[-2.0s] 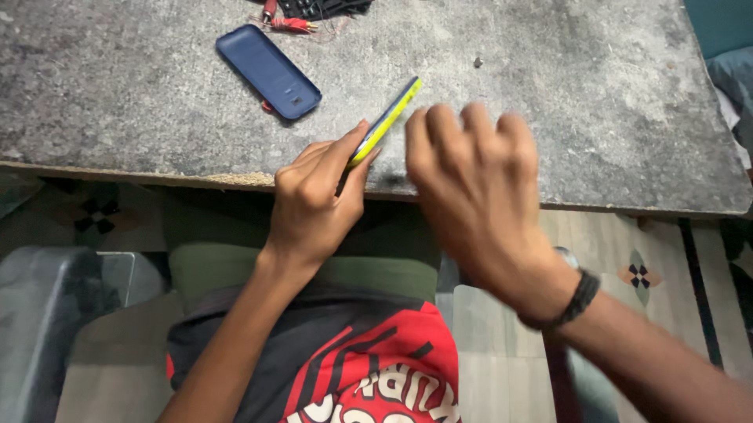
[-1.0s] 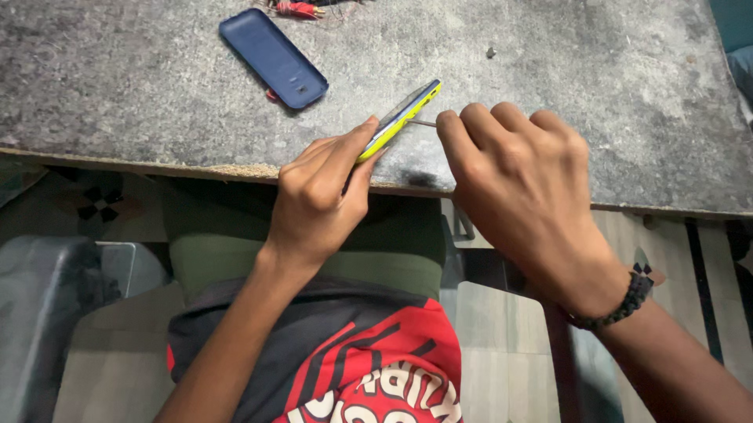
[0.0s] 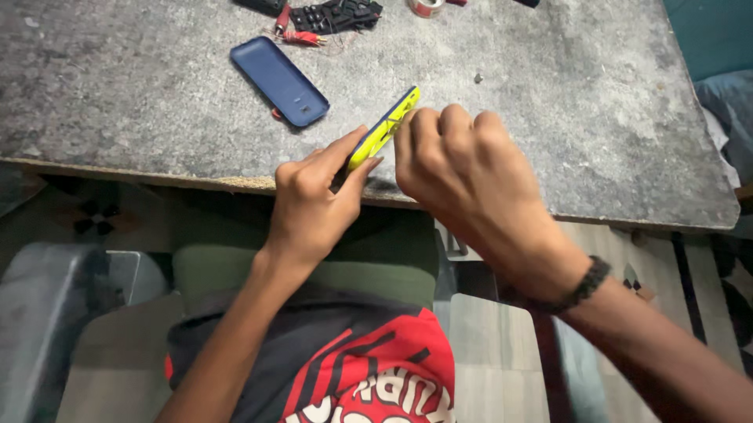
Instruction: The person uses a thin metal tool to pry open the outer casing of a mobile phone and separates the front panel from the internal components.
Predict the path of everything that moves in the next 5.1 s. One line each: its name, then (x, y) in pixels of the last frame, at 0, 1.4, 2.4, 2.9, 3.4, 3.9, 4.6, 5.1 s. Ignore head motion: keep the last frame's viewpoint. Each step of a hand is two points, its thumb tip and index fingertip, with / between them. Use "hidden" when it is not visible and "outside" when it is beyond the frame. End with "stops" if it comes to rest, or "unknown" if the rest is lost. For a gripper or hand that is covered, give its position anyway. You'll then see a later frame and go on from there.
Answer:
blue and yellow keypad phone: (384, 129) (391, 138) (394, 138) (391, 136) (382, 141) (380, 155) (394, 139) (397, 141)
thin metal pry tool: (393, 122) hidden (423, 142) hidden hidden hidden (430, 153) (429, 151)
left hand: (375, 159)/(365, 123) (367, 165)/(341, 93) (364, 169)/(341, 93) (373, 165)/(343, 83) (366, 168)/(341, 80) (356, 174)/(343, 78) (363, 170)/(342, 84) (360, 170)/(346, 87)
right hand: (438, 145)/(444, 151) (437, 163)/(436, 157) (459, 171)/(456, 167) (432, 144)/(438, 149) (418, 126)/(417, 112) (418, 152)/(409, 131) (452, 169)/(448, 158) (460, 169)/(446, 152)

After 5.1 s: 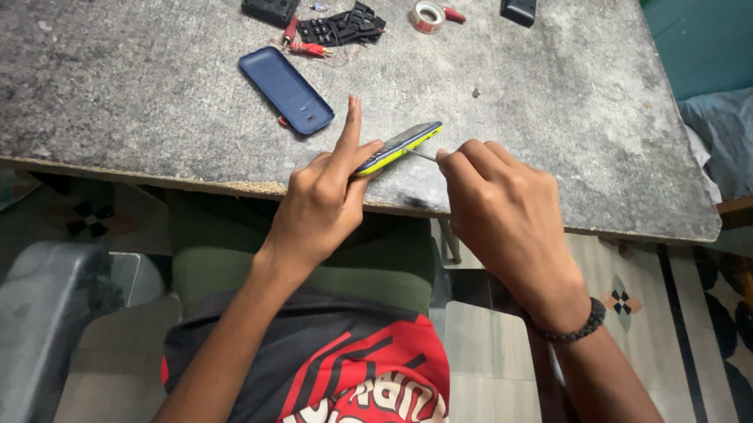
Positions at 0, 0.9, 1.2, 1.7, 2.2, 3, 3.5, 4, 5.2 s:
blue and yellow keypad phone: (398, 148) (394, 141) (386, 137) (391, 142) (383, 133) (386, 134) (383, 141) (378, 129) (390, 142)
thin metal pry tool: (428, 157) (414, 139) (397, 135) (402, 135) (406, 136) (411, 136) (393, 134) (386, 126) (416, 153)
left hand: (361, 176)/(350, 96) (349, 168)/(366, 94) (357, 166)/(347, 86) (340, 172)/(351, 89) (354, 157)/(333, 78) (355, 158)/(332, 79) (342, 163)/(339, 79) (354, 157)/(331, 74) (349, 167)/(337, 84)
right hand: (457, 175)/(444, 159) (458, 140)/(447, 133) (433, 158)/(430, 150) (455, 140)/(437, 130) (437, 167)/(423, 141) (441, 151)/(431, 146) (433, 147)/(428, 141) (410, 156)/(412, 151) (434, 171)/(428, 159)

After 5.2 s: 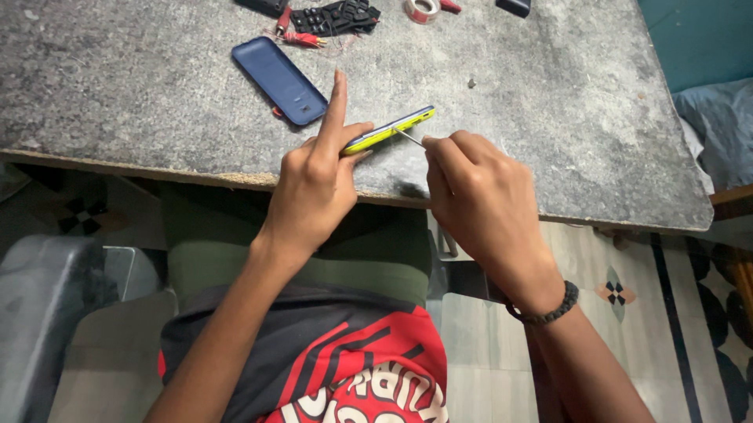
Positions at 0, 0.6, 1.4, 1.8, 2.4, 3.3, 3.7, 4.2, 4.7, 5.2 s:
blue and yellow keypad phone: (388, 130) (390, 127) (390, 128) (396, 131) (397, 132) (389, 127) (386, 129) (397, 153) (420, 122) (338, 169)
thin metal pry tool: (415, 141) (421, 148) (418, 152) (422, 155) (427, 150) (414, 146) (411, 152) (484, 145) (500, 146) (428, 181)
left hand: (348, 156)/(335, 70) (342, 158)/(344, 76) (342, 157)/(368, 98) (345, 157)/(378, 113) (344, 162)/(377, 119) (359, 158)/(372, 122) (361, 155)/(365, 128) (381, 155)/(392, 129) (360, 67)/(390, 53) (209, 65)/(300, 92)
right hand: (433, 160)/(428, 147) (431, 168)/(434, 159) (426, 170)/(433, 170) (431, 168)/(448, 174) (440, 153)/(454, 156) (423, 169)/(431, 174) (416, 169)/(425, 167) (480, 158)/(460, 165) (494, 158)/(470, 161) (429, 199)/(419, 209)

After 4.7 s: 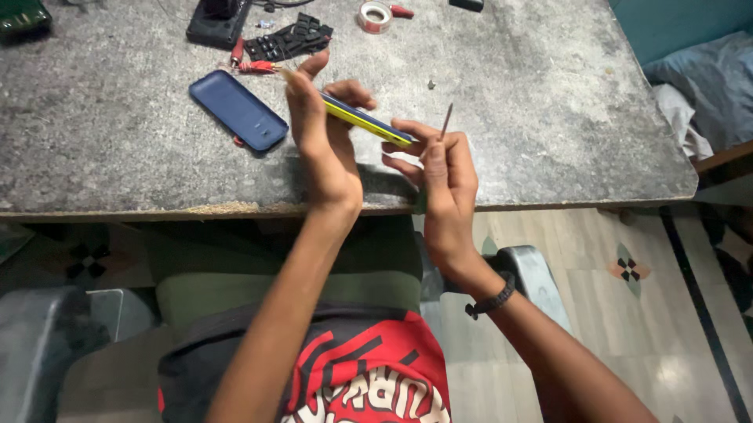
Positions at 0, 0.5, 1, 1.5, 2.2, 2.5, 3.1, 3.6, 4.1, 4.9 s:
blue and yellow keypad phone: (362, 120) (285, 175) (307, 161) (286, 138) (305, 135) (306, 136) (320, 127) (321, 132) (318, 139) (318, 142)
thin metal pry tool: (444, 132) (377, 175) (405, 162) (367, 170) (360, 186) (361, 186) (366, 178) (369, 181) (376, 171) (364, 175)
left hand: (292, 77)/(326, 59) (143, 96)/(233, 108) (206, 117)/(282, 147) (193, 101)/(261, 116) (229, 90)/(288, 113) (229, 89)/(288, 114) (241, 98)/(295, 139) (244, 105)/(305, 138) (231, 112)/(293, 133) (232, 118)/(290, 137)
right hand: (437, 144)/(419, 150) (378, 192)/(374, 203) (360, 188)/(383, 188) (377, 190)/(369, 184) (368, 198)/(366, 184) (369, 202)/(368, 186) (380, 205)/(385, 199) (391, 213)/(392, 204) (393, 202)/(394, 194) (384, 234)/(381, 179)

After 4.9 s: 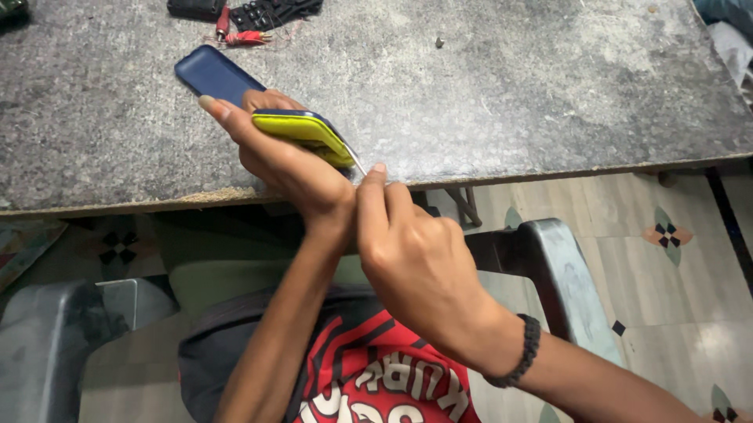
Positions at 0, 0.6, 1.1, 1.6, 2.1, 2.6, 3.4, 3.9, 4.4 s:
blue and yellow keypad phone: (308, 133) (304, 133) (276, 131) (274, 134) (292, 124) (290, 126) (285, 128) (296, 127) (296, 130)
thin metal pry tool: (360, 167) (351, 166) (347, 173) (345, 176) (352, 162) (342, 160) (336, 150) (352, 144) (365, 127)
left hand: (209, 115)/(279, 130) (282, 84)/(278, 103) (227, 89)/(243, 69) (268, 88)/(266, 108) (313, 88)/(295, 111) (278, 88)/(273, 107) (261, 89)/(259, 111) (299, 92)/(286, 111) (214, 88)/(247, 100)
right hand: (387, 230)/(380, 170) (385, 218)/(367, 163) (369, 205)/(363, 178) (376, 215)/(366, 187) (390, 216)/(379, 197) (373, 206)/(360, 165) (362, 194)/(358, 149) (371, 187)/(372, 145) (379, 149)/(388, 140)

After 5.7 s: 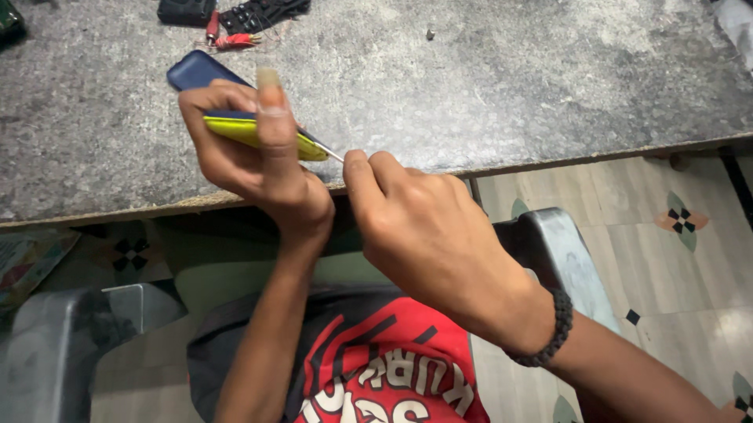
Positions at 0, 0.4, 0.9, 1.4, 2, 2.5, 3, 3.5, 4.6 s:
blue and yellow keypad phone: (259, 130) (274, 139) (290, 141) (322, 148) (281, 152) (273, 151) (275, 149) (266, 135) (251, 131)
thin metal pry tool: (335, 156) (342, 166) (353, 170) (368, 179) (375, 150) (362, 153) (346, 171) (338, 162) (340, 159)
left hand: (269, 104)/(255, 118) (286, 104)/(278, 126) (304, 104)/(295, 125) (333, 98)/(321, 130) (201, 70)/(236, 62) (188, 70)/(233, 90) (207, 73)/(230, 39) (214, 66)/(242, 97) (266, 77)/(253, 118)
right hand: (378, 206)/(367, 174) (385, 208)/(382, 195) (410, 199)/(400, 192) (411, 197)/(390, 188) (387, 157)/(375, 149) (370, 164)/(355, 164) (360, 184)/(343, 179) (354, 175)/(356, 165) (384, 181)/(365, 166)

